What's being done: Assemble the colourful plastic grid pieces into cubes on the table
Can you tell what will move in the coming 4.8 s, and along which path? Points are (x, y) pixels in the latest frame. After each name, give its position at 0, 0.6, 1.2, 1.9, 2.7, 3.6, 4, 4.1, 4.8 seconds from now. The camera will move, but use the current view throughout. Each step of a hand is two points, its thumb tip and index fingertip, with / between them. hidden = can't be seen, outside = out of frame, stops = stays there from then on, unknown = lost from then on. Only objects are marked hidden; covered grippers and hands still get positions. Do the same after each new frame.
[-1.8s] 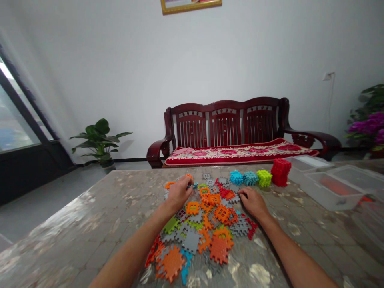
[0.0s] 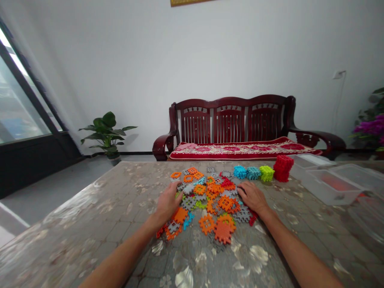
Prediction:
light blue triangular grid piece: (188, 220) (186, 211) (179, 213) stops
pile of colourful plastic grid pieces: (206, 202) (207, 200) (205, 196) (206, 196) (203, 198) (203, 198) (202, 198) (202, 197) (194, 197)
left hand: (185, 192)/(187, 188) (186, 213)/(190, 201) (217, 231)/(224, 218) (189, 193)/(193, 185) (161, 190)/(163, 187) (162, 191)/(165, 189) stops
right hand: (238, 189)/(236, 189) (239, 188)/(237, 189) (239, 187)/(237, 189) (240, 187)/(238, 189) (240, 186)/(239, 189) (242, 186)/(240, 186) (236, 219)/(235, 196) (233, 216)/(231, 197) (212, 184)/(213, 176)

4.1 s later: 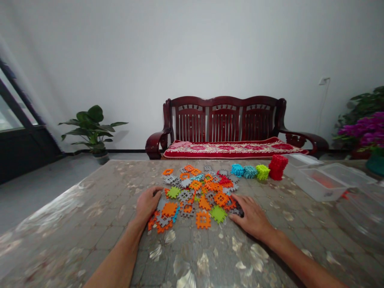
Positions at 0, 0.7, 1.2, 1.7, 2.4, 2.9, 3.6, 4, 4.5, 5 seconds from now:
light blue triangular grid piece: (176, 214) (176, 214) (176, 214) (176, 214) (176, 214) (176, 214) (176, 214) (174, 212) (178, 203) (187, 194)
left hand: (159, 192)/(162, 189) (158, 192)/(162, 190) (158, 193)/(163, 190) (158, 192)/(162, 190) (157, 192)/(161, 189) (172, 213)/(174, 199) (167, 208)/(172, 201) (173, 221)/(176, 209) (177, 211)/(183, 196) (178, 192)/(178, 180)
right hand: (232, 215)/(230, 196) (212, 183)/(211, 175) (233, 182)/(232, 178) (228, 186)/(225, 181) (225, 184)/(225, 176) (229, 181)/(226, 177) (229, 183)/(224, 182) stops

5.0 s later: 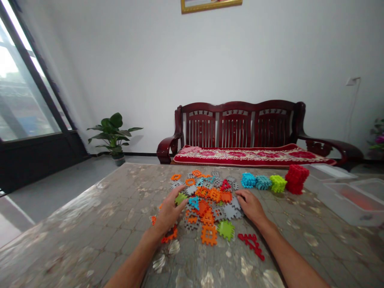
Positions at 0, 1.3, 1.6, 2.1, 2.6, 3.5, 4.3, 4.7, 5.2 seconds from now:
light blue triangular grid piece: (194, 202) (192, 205) (193, 198) (188, 193) stops
left hand: (185, 199)/(186, 186) (189, 208)/(192, 201) (191, 200)/(191, 202) (187, 197)/(186, 191) (185, 198)/(184, 191) stops
right hand: (239, 196)/(233, 194) (238, 197)/(232, 195) (238, 197)/(232, 196) (241, 197)/(234, 192) (254, 182)/(243, 163) (252, 184)/(239, 174) unknown

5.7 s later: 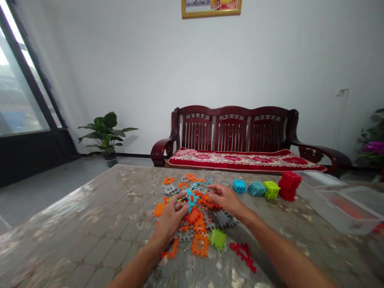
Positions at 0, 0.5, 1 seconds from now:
light blue triangular grid piece: (191, 200) (237, 204) (246, 206)
left hand: (190, 205)/(187, 195) (171, 191)/(170, 184) (159, 196)/(158, 191)
right hand: (210, 196)/(205, 188) (235, 201)/(231, 197) (244, 195)/(240, 181)

